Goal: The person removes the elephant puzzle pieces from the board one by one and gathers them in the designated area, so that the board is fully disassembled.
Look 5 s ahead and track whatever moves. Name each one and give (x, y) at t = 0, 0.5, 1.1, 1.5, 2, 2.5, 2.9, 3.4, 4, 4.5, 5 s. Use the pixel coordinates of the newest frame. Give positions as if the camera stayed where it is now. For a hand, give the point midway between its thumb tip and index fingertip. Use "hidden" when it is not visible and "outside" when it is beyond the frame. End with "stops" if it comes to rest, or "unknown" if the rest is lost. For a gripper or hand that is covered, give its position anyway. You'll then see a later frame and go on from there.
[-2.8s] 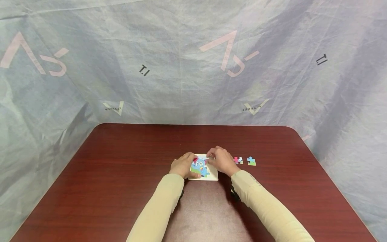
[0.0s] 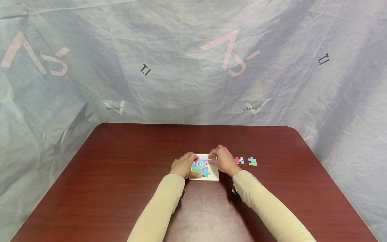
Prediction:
white and light blue puzzle piece: (204, 159) (204, 158) (204, 158) (204, 158) (204, 158) (204, 158) (204, 157) (211, 156) (223, 158) (227, 164) (228, 171)
right hand: (211, 161) (210, 159) (211, 159) (210, 159) (210, 160) (209, 161) (209, 160) (215, 158) (226, 160) (231, 166) (232, 172)

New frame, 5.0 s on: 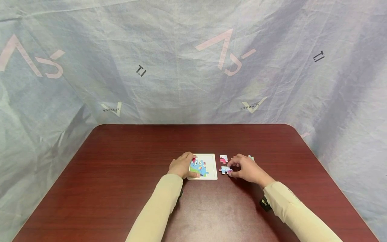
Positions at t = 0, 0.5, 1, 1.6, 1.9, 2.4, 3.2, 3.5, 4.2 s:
right hand: (231, 172) (230, 172) (230, 171) (224, 165) (218, 163) (210, 163) (206, 166) stops

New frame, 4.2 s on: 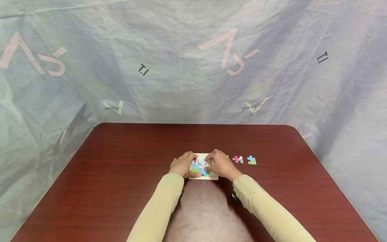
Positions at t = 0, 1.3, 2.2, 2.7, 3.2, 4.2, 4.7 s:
blue puzzle piece with elephant eye: (203, 163) (206, 162) (206, 161) (206, 160) (211, 159) (232, 165) (240, 171)
right hand: (207, 166) (211, 163) (210, 164) (210, 161) (215, 161) (237, 166) (244, 171)

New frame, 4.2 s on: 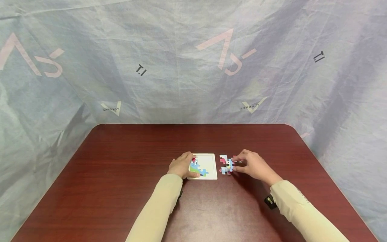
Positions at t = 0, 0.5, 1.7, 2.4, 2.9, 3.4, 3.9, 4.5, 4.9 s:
blue puzzle piece with elephant eye: (230, 165) (239, 170) stops
right hand: (235, 166) (243, 170) (243, 169) (229, 168) (218, 170) (209, 172) (206, 174) (206, 173) (208, 170)

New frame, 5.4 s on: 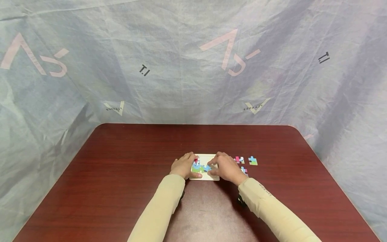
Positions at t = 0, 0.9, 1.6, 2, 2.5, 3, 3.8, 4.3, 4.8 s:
blue and green puzzle piece: (206, 168) (208, 169) (221, 164) (231, 163) (243, 162) (256, 165) (257, 173) stops
right hand: (210, 170) (212, 171) (226, 166) (235, 165) (248, 163) (259, 166) (262, 175) (260, 172) (249, 166)

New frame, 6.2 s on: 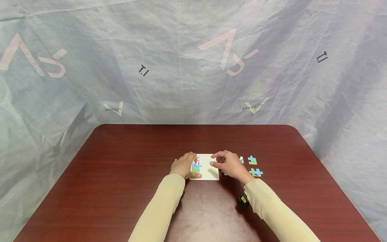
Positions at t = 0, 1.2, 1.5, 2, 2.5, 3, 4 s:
yellow and pink puzzle piece: (197, 159) (196, 159) (197, 159) (198, 160) (200, 161) (199, 161) (213, 161)
right hand: (214, 161) (200, 163) (200, 163) (201, 164) (205, 163) (203, 163) (218, 163)

